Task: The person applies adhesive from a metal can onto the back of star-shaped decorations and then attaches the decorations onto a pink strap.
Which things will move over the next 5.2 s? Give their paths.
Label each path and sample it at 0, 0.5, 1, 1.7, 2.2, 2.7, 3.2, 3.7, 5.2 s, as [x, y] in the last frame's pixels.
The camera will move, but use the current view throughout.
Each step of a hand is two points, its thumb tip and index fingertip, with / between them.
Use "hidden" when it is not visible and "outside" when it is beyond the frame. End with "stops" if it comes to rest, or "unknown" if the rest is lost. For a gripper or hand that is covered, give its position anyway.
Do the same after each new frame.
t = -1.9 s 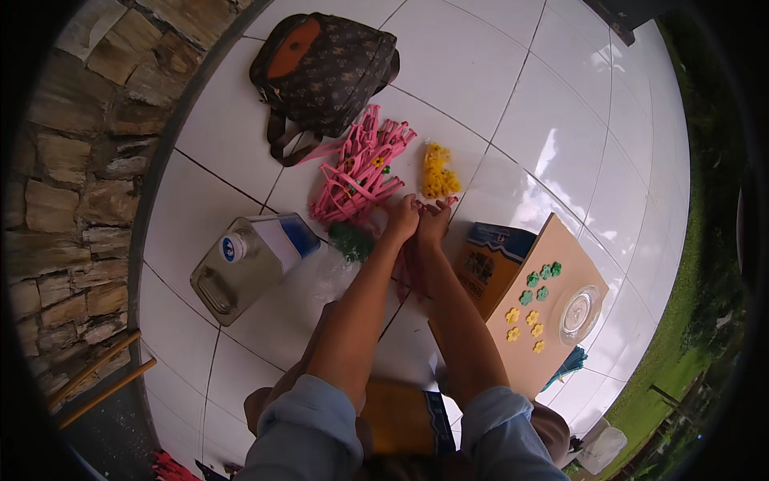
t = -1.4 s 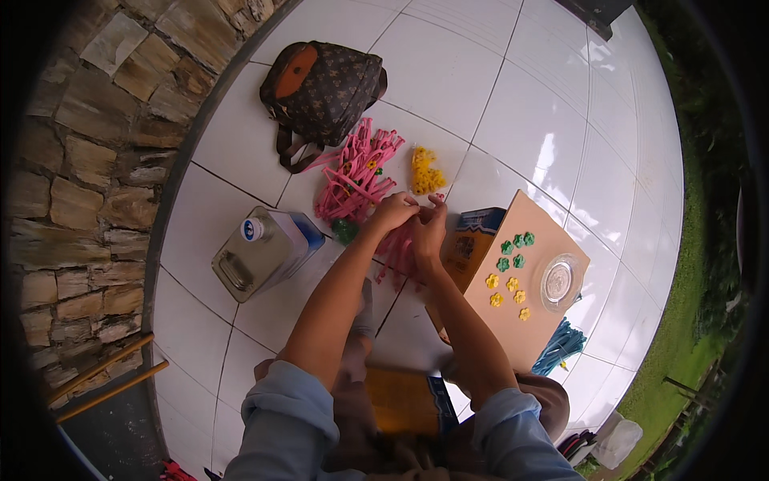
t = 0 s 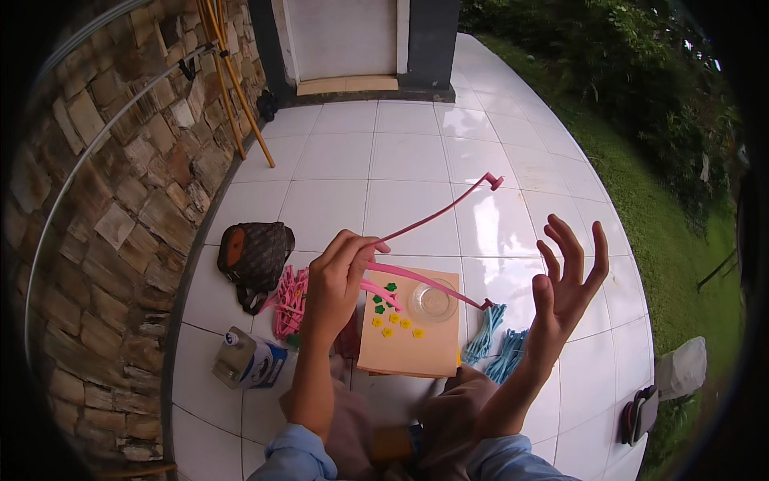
pair of pink sandal straps: [361, 255] [406, 277] [424, 275] [417, 275] [367, 266] [345, 267] [323, 280] [340, 287] [333, 283]
green flower-shaped decoration: [389, 304] [389, 304] [389, 304] [389, 304] [389, 304] [389, 304] [389, 304] [389, 304] [376, 282]
left hand: [373, 247]/[380, 243] [405, 280]/[416, 263] [416, 274]/[428, 271] [411, 255]/[437, 263] [353, 241]/[373, 264] [343, 251]/[357, 262] [326, 272]/[329, 288] [341, 276]/[344, 288] [353, 273]/[345, 287]
right hand: [527, 274]/[591, 224] [524, 287]/[575, 234] [529, 292]/[591, 252] [569, 278]/[597, 241] [459, 286]/[486, 228] [430, 304]/[433, 265] [414, 307]/[412, 286] [407, 305]/[402, 291] [384, 291]/[388, 255]

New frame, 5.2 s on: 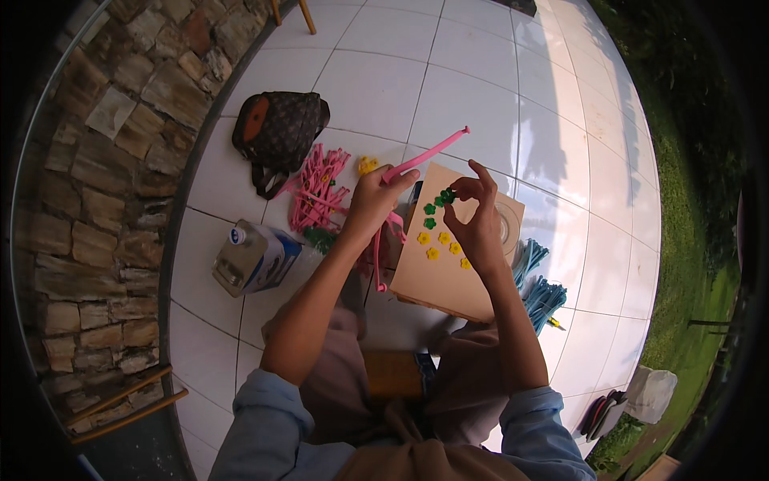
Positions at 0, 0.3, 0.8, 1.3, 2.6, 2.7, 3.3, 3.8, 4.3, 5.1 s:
pair of pink sandal straps: [386, 183] [390, 202] [390, 198] [398, 209] [447, 234] [448, 227] [460, 231] [459, 234] [462, 235] [465, 235]
green flower-shaped decoration: [447, 196] [443, 212] [440, 212] [445, 217] [502, 231] [500, 228] [475, 230] [470, 226] [475, 227] [481, 225]
left hand: [416, 175]/[401, 191] [430, 209]/[407, 210] [427, 207]/[396, 210] [434, 212]/[411, 221] [443, 227]/[450, 247] [442, 219]/[448, 243] [447, 234]/[462, 239] [447, 234]/[462, 238] [451, 238]/[456, 252] [450, 232]/[462, 250]
right hand: [450, 207]/[471, 165] [445, 226]/[476, 181] [450, 231]/[457, 219] [457, 225]/[462, 214] [506, 233]/[540, 209] [500, 232]/[530, 206] [482, 237]/[509, 212] [478, 231]/[505, 213] [480, 230]/[508, 214] [481, 221]/[522, 203]

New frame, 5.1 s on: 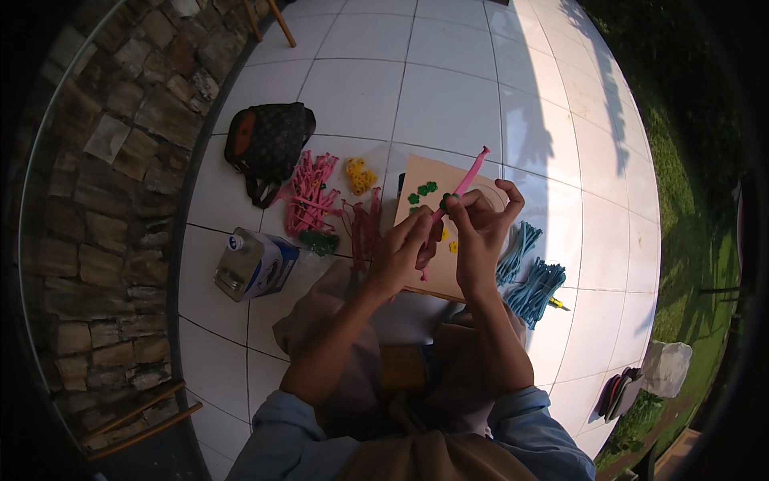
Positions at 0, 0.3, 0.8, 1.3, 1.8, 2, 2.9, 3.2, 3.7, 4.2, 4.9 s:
pair of pink sandal straps: [437, 215] [428, 225] [514, 188] [430, 150] [421, 199] [421, 207] [357, 188] [350, 185] [366, 186] [373, 186] [366, 185]
left hand: [422, 214]/[438, 230] [418, 230]/[438, 226] [404, 205]/[435, 214] [435, 145]/[436, 148] [427, 206]/[436, 196] [426, 213]/[429, 195] [371, 180]/[356, 188] [364, 174]/[356, 182] [379, 178]/[367, 186] [385, 181]/[374, 185] [379, 184]/[367, 184]
right hand: [450, 199]/[491, 178] [458, 197]/[499, 182] [504, 211]/[563, 174] [450, 284]/[447, 264] [465, 191]/[492, 145] [461, 190]/[500, 150] [435, 221]/[454, 176] [426, 250]/[426, 216] [425, 243]/[430, 210] [421, 241]/[425, 212] [413, 229]/[418, 200]

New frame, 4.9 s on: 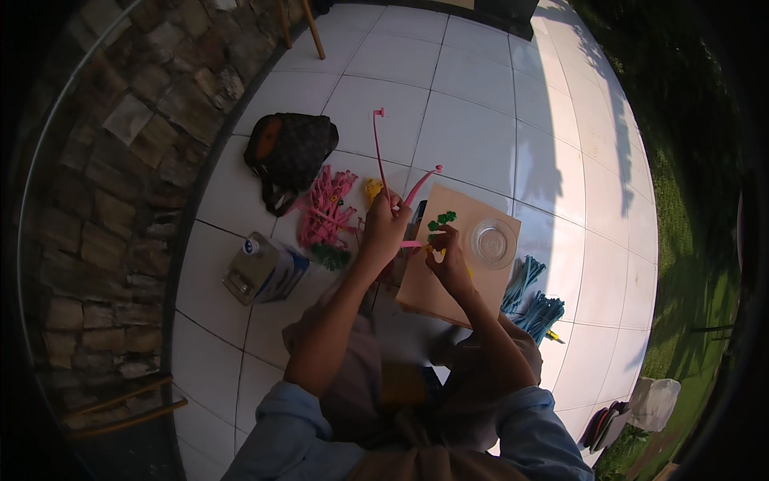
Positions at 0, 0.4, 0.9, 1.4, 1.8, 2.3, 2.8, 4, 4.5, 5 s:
pair of pink sandal straps: [395, 208] [414, 221] [418, 220] [421, 211] [419, 219] [433, 224] [436, 224] [439, 222] [456, 220] [400, 208]
yellow flower-shaped decoration: [430, 248] [448, 231] [453, 231] [490, 219] [487, 219] [489, 218] [471, 214] [470, 209] [491, 203] [412, 233]
left hand: [408, 208]/[396, 207] [439, 222]/[416, 214] [443, 223]/[417, 213] [433, 203]/[426, 209] [436, 212]/[419, 224] [451, 222]/[417, 240] [455, 225]/[419, 243] [453, 224]/[423, 237] [456, 234]/[455, 221] [409, 207]/[398, 162]
right hand: [430, 254]/[439, 227] [446, 240]/[472, 224] [451, 244]/[465, 241] [490, 228]/[527, 223] [490, 226]/[523, 217] [490, 225]/[519, 209] [480, 221]/[511, 211] [470, 212]/[506, 194] [489, 205]/[519, 198] [552, 250]/[585, 233]

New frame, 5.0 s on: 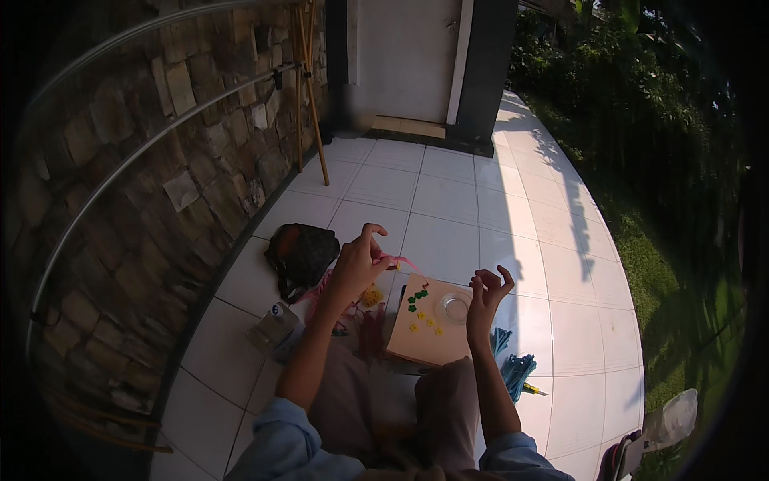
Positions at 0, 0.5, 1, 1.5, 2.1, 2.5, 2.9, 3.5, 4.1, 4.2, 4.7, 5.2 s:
pair of pink sandal straps: [387, 261] [331, 279] [335, 305] [335, 303] hidden hidden hidden hidden hidden hidden hidden hidden
pair of pink sandal straps: hidden hidden hidden [368, 332] [365, 314] [384, 266] [405, 274] [404, 277] [390, 278] [395, 280] [394, 281] [383, 275]
left hand: [392, 257]/[385, 235] [319, 228]/[312, 220] [330, 306]/[329, 305] [351, 312]/[348, 307] [362, 306]/[359, 306] [383, 272]/[386, 260] [408, 273]/[404, 275] [405, 281]/[405, 272] [394, 267]/[389, 277] [409, 279]/[395, 279] [408, 280]/[389, 279] [395, 272]/[381, 276]
right hand: [475, 277]/[497, 265] [325, 310]/[338, 271] [338, 315]/[351, 291] [367, 319]/[375, 313] [362, 304]/[375, 298] [399, 265]/[406, 235] [505, 278]/[509, 269] [457, 272]/[464, 254] [459, 274]/[469, 257] [465, 272]/[475, 257] [450, 277]/[468, 260] [469, 302]/[467, 299]

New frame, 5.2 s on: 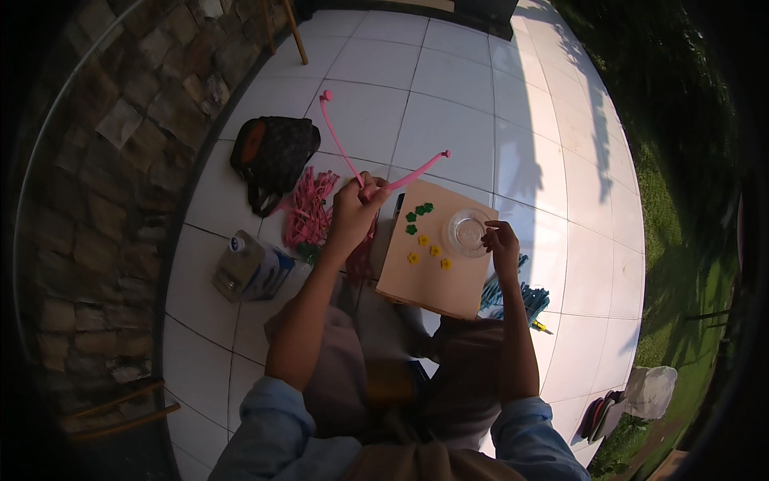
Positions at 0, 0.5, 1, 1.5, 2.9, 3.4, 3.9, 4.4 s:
pair of pink sandal straps: [370, 195] [368, 189] [371, 191] [381, 203] [391, 212] [405, 211] [408, 212] [408, 205]
yellow flower-shaped decoration: [412, 257] [412, 257] [425, 240] [419, 233] [447, 200] [440, 195] [433, 190] hidden
left hand: [387, 190]/[365, 198] [386, 182]/[365, 194] [390, 184]/[368, 195] [402, 205]/[378, 208] [414, 199]/[395, 210] [417, 203]/[405, 209] stops
right hand: [489, 227]/[486, 223] [431, 252]/[432, 235] [422, 263]/[419, 248] [423, 241]/[442, 224] [456, 208]/[474, 191] [445, 199]/[461, 185] [447, 197]/[471, 194] [432, 192]/[462, 181]

